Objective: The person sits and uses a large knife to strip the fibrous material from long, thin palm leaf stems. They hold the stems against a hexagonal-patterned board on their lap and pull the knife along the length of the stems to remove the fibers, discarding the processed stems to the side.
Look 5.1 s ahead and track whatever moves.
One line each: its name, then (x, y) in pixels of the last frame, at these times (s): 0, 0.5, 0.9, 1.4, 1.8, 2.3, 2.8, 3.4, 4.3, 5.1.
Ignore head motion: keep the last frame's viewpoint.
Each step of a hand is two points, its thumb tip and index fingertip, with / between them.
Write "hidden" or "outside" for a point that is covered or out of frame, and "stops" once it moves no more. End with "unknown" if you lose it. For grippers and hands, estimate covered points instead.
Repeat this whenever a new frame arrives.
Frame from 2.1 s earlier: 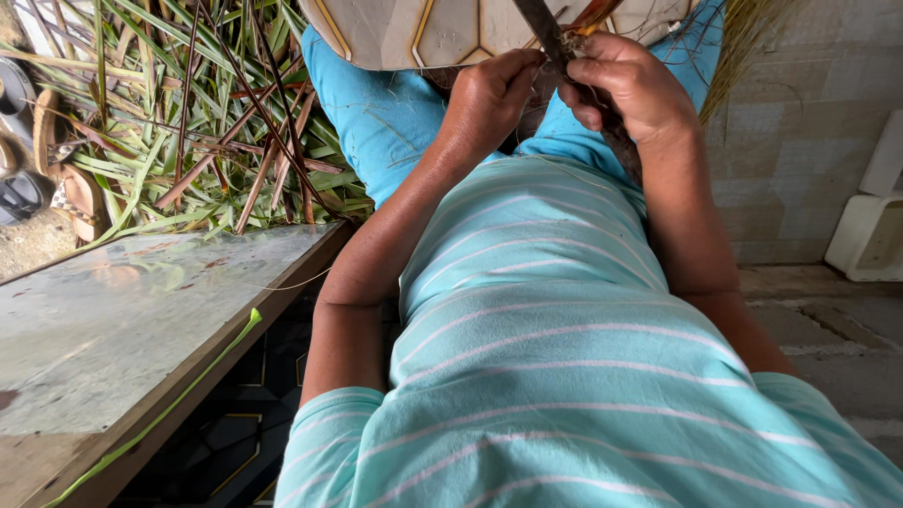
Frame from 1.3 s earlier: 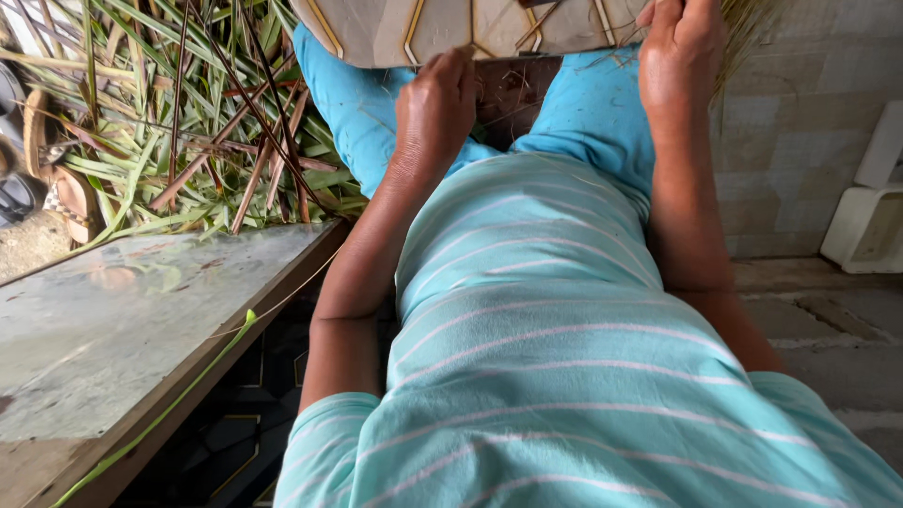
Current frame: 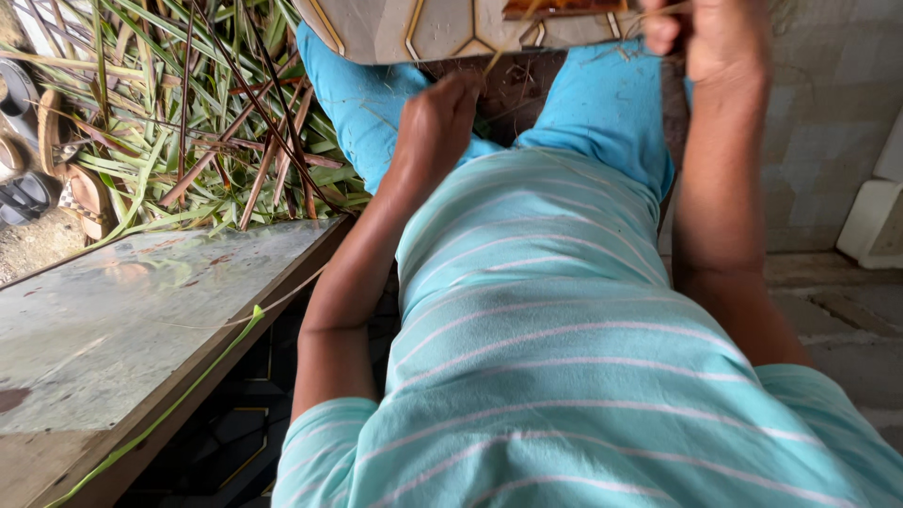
large dark-handled knife: (674, 35) (553, 52) (685, 14) (725, 57) (849, 114) (777, 135) (742, 116) (703, 147) (857, 117) (564, 57)
thin yellow palm midrib: (491, 63) (536, 47) (518, 78) (663, 62) (883, 58) hidden hidden hidden hidden hidden
short orange-brown leaf piece: (564, 7) (564, 7) (564, 7) (564, 7) outside (288, 68) hidden hidden hidden hidden
left hand: (471, 90)/(479, 87) (520, 63)/(526, 52) (457, 126)/(464, 125) (650, 18)/(639, 27) (633, 64)/outside (358, 73)/(372, 58) (333, 2)/outside outside (550, 9)/outside (527, 88)/(533, 79)
right hand: outside (556, 50)/(522, 31) outside (695, 71)/(686, 78) (835, 97)/(844, 95) (755, 137)/(758, 135) (730, 117)/(730, 112) (687, 152)/(687, 148) outside/(896, 82) (575, 81)/(554, 42)

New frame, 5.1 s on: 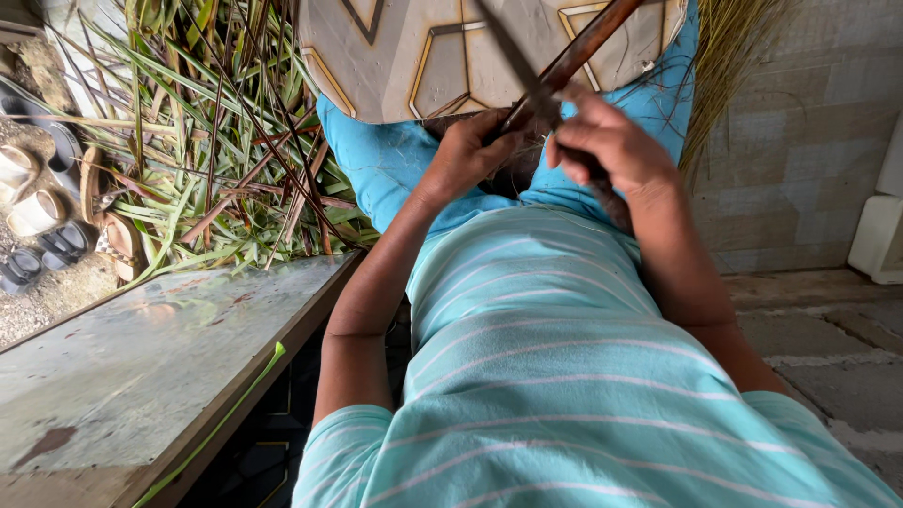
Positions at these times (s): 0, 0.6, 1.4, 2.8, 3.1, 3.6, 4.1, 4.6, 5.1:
large dark-handled knife: (547, 110) (535, 106) (567, 91) (758, 46) (717, 66) (549, 123) (559, 110) (646, 68) (685, 79)
long reddish-brown palm leaf: (586, 45) (615, 47) (590, 60) (513, 157) stops
thin yellow-brown palm midrib: hidden hidden hidden (364, 130) (389, 77) (562, 92) (558, 97) (540, 125) (510, 143)
left hand: (518, 136)/(523, 126) (519, 126)/(521, 113) (500, 152)/(499, 131) (253, 189)/(262, 176) (310, 152)/(317, 142) (538, 118)/(542, 131) (521, 152)/(533, 139) (429, 246)/(438, 233) (334, 291)/(346, 278)
right hand: (559, 132)/(539, 97) (541, 119)/(535, 117) (565, 92)/(556, 108) outside (763, 0)/(739, 17) (557, 134)/(531, 91) (564, 118)/(543, 103) (639, 46)/(651, 60) unknown

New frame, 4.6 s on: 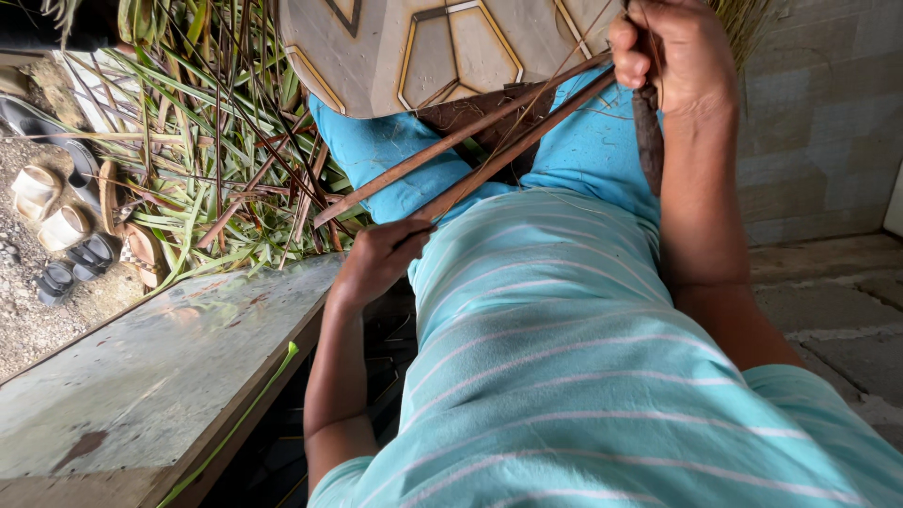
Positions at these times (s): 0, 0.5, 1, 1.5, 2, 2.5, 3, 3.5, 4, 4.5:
large dark-handled knife: (639, 35) (682, 44) (726, 53) (549, 72) (581, 51) (637, 37) (684, 52) (717, 52) (721, 57) (581, 82)
thin yellow-brown palm midrib: (529, 106) (503, 127) (421, 104) (553, 58) (559, 73) (543, 103) (520, 133) (483, 131) (319, 140) (522, 54)
left hand: (424, 239)/(434, 225) (334, 289)/(346, 276) (340, 238)/(348, 225) (529, 86)/(539, 66) (514, 132)/(530, 99) (455, 207)/(474, 184) (391, 246)/(405, 232) (307, 255)/(316, 246) (310, 201)/(301, 194) (517, 65)/(508, 60)

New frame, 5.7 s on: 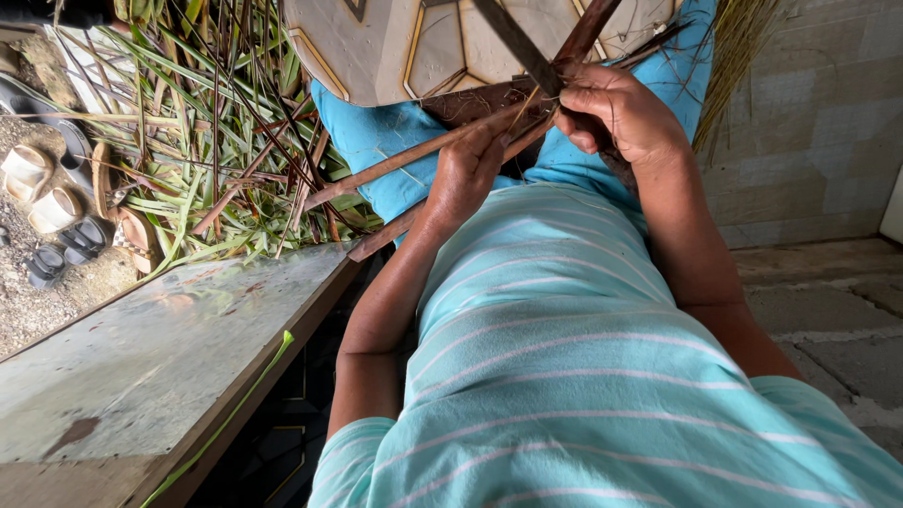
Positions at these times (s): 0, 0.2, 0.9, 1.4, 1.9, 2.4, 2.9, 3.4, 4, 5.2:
large dark-handled knife: (552, 85) (543, 92) (573, 55) (620, 49) (536, 85) (607, 45) (583, 59) (571, 70) (525, 97) (594, 76)
thin yellow-brown palm midrib: (528, 103) (516, 111) (495, 79) (523, 112) (532, 89) (544, 88) (530, 93) (543, 80) (522, 87) (558, 91)
left hand: (503, 136)/(518, 108) (491, 146)/(500, 137) (465, 143)/(476, 131) (453, 190)/(464, 184) (514, 97)/(517, 84) (483, 173)/(490, 156) (485, 169)/(484, 139) (513, 128)/(518, 109) (504, 110)/(515, 100) (533, 90)/(534, 92)
right hand: (561, 95)/(542, 83) (554, 98)/(540, 101) (577, 65)/(562, 26) (614, 27)/(618, 32) (544, 90)/(522, 70) (603, 38)/(594, 41) (585, 62)/(565, 32) (576, 74)/(547, 52) (533, 101)/(507, 74) (580, 92)/(580, 57)

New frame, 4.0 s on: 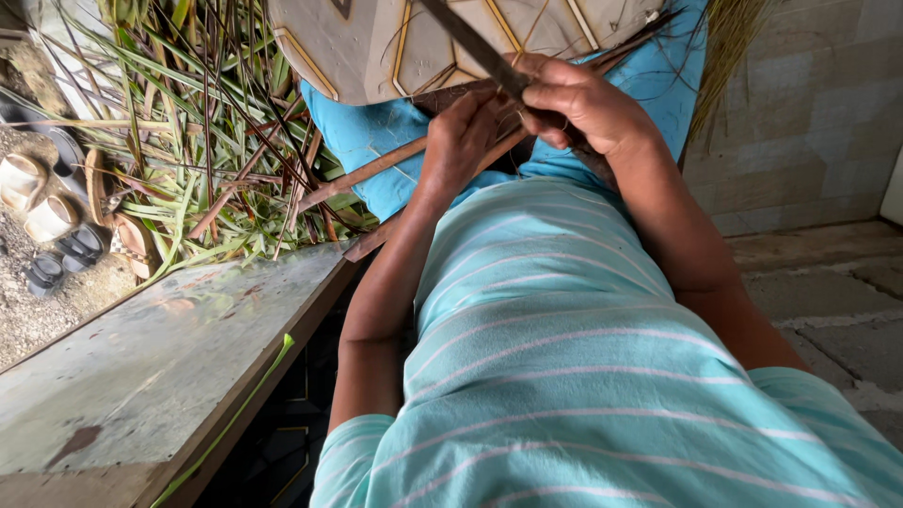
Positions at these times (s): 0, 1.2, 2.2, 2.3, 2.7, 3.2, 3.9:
large dark-handled knife: (516, 87) (587, 64) (587, 65) (582, 66) (623, 50) (770, 59) (790, 94)
long reddish-brown palm leaf: (420, 150) (420, 150) (420, 150) (420, 150) (420, 150) (420, 150) (478, 114)
thin yellow-brown palm midrib: (514, 78) (550, 81) (515, 82) (507, 85) (554, 71) (769, 9) (820, 40)
left hand: (496, 102)/(507, 91) (523, 80)/(524, 83) (569, 99)/(570, 68) (581, 104)/(577, 89) (497, 74)/(504, 94) (456, 8)/outside (542, 107)/(586, 74)
right hand: (524, 92)/(497, 64) (573, 81)/(572, 45) (563, 108)/(596, 6) (572, 105)/(590, 7) (600, 78)/(627, 3) (756, 32)/(761, 49) (777, 81)/(785, 77)

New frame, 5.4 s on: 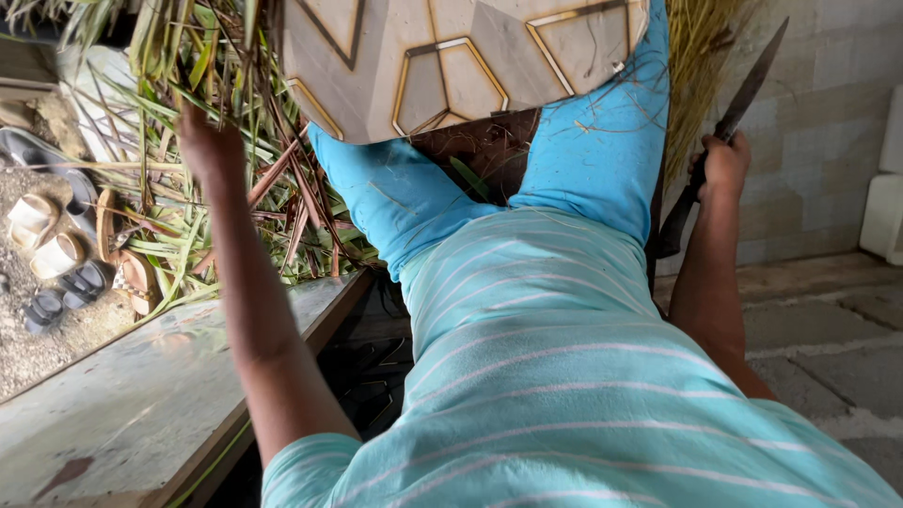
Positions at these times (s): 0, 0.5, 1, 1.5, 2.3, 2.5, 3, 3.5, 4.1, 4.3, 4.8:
large dark-handled knife: (721, 135) (706, 136) (704, 132) (737, 139) (575, 112) (546, 135) (562, 114) (578, 96) (598, 103) (636, 94) (634, 103)
long tan-brown palm leaf: hidden hidden hidden (673, 8) (581, 74) (587, 68) (598, 82) (568, 99) (513, 97) (513, 79) (550, 74)
thin brown palm midrib: hidden hidden hidden hidden hidden hidden hidden hidden hidden (407, 149) (392, 131)
right hand: (708, 138)/(717, 139) (694, 134)/(701, 129) (691, 135)/(698, 127) (739, 137)/(732, 125) (578, 124)/(559, 94) (554, 150)/(533, 102) (565, 124)/(563, 129) (575, 98)/(574, 110) (590, 69)/(594, 78) (636, 45)/(640, 57) (631, 55)/(629, 63)

